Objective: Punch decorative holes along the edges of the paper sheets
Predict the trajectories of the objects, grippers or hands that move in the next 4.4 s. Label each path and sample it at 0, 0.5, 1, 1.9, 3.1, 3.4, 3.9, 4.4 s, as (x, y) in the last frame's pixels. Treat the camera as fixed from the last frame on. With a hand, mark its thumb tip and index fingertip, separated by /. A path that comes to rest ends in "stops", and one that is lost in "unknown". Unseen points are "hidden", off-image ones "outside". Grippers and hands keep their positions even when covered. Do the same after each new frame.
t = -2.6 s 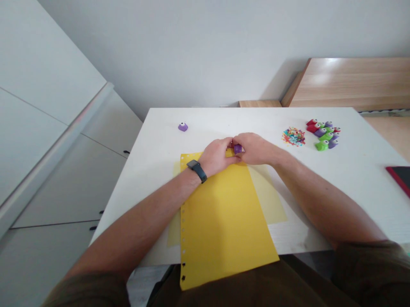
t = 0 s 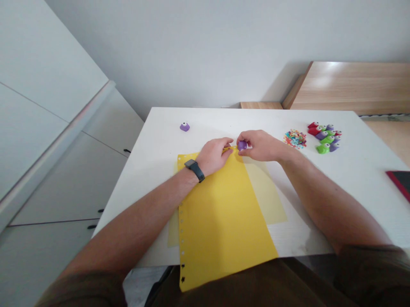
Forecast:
bright yellow paper sheet: (219, 219) (214, 218) (218, 233) (215, 229) stops
purple craft hole punch: (242, 145) (245, 134) (254, 138) (270, 144) (274, 146) (274, 150) (274, 147) (279, 147)
left hand: (232, 150)/(235, 142) (226, 148)/(225, 152) (228, 174)/(227, 176) stops
right hand: (241, 152)/(240, 148) (243, 141)/(243, 136) (251, 144)/(249, 141) (277, 140)/(264, 144) (274, 143)/(270, 149) (272, 147)/(272, 153) (278, 140)/(272, 149) (280, 140)/(277, 149)

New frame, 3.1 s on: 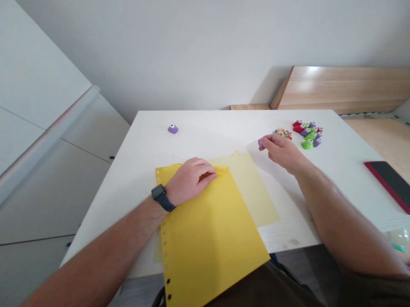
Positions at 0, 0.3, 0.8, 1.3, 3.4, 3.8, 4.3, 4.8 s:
purple craft hole punch: (261, 144) (262, 148) (261, 145) (266, 145) (270, 145) (269, 146) (256, 145) (246, 147)
right hand: (261, 141)/(258, 148) (259, 146)/(261, 151) (264, 138)/(259, 147) (266, 138)/(264, 147) (263, 150)/(257, 143) (264, 150)/(257, 145) (251, 145)/(248, 142) (247, 142)/(244, 145)

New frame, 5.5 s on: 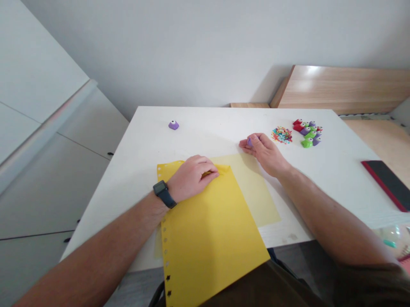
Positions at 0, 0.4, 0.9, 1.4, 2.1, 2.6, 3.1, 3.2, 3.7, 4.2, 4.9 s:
purple craft hole punch: (250, 142) (260, 136) (269, 134) (272, 134) (275, 132) (282, 131) (286, 131) (284, 130) (273, 129) (285, 130) (286, 129)
right hand: (252, 136)/(249, 140) (263, 130)/(259, 134) (271, 126)/(268, 133) (266, 129)/(265, 135) (281, 121)/(277, 129) (287, 119)/(281, 130) (290, 119)/(285, 128) (288, 119)/(282, 129) (281, 118)/(273, 129) (290, 118)/(284, 130) (293, 117)/(286, 129)

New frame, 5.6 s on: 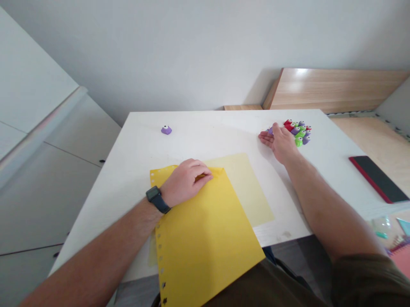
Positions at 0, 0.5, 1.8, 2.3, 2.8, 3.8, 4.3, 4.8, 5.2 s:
bright yellow paper sheet: (202, 231) (202, 231) (202, 231) (202, 231) (203, 230) (207, 234) (211, 230) (212, 232) (212, 234)
purple craft hole punch: (270, 131) (288, 126) (291, 124) (293, 124) (274, 133) (228, 153) (228, 145) (229, 149) (228, 152)
left hand: (211, 176)/(211, 177) (211, 176)/(211, 177) (211, 176)/(211, 177) (212, 176)/(211, 177) (209, 170)/(209, 172) (208, 159)/(210, 159) (212, 152)/(213, 153) (214, 157)/(214, 158) (213, 158)/(214, 159)
right hand: (277, 119)/(273, 129) (295, 115)/(290, 124) (301, 113)/(293, 122) (305, 112)/(294, 122) unknown

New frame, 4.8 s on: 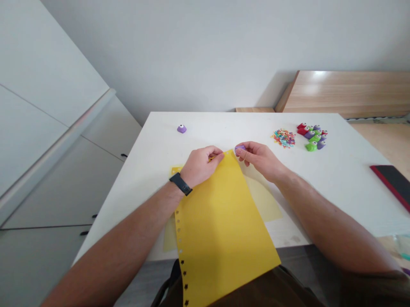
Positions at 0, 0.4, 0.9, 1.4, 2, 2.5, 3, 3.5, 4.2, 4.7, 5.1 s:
purple craft hole punch: (240, 149) (239, 151) (238, 151) (236, 152) (235, 154) (235, 157) (235, 157) (235, 158) stops
left hand: (225, 155)/(225, 156) (224, 157)/(225, 158) (224, 157)/(225, 159) (224, 157)/(225, 159) (224, 157)/(225, 159) (226, 158)/(226, 159) (226, 159)/(227, 161) (226, 160)/(227, 161) (235, 168)/(230, 155) (238, 169)/(234, 160) (237, 169)/(234, 162)
right hand: (237, 150)/(236, 151) (236, 152)/(233, 153) (236, 153)/(233, 153) (235, 154)/(232, 154) (232, 157)/(230, 154) (232, 161)/(231, 157) (233, 161)/(232, 157) (232, 162)/(232, 158) (230, 163)/(230, 159) stops

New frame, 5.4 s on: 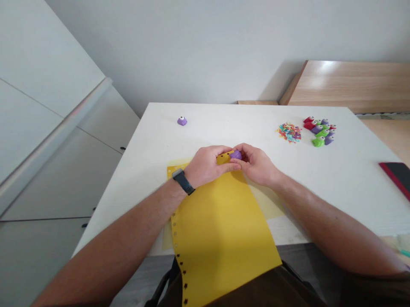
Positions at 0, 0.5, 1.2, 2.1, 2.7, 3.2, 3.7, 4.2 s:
left hand: (241, 166)/(237, 153) (229, 152)/(230, 154) (227, 150)/(228, 152) (227, 149)/(228, 151) (239, 167)/(232, 148) (238, 165)/(232, 154) stops

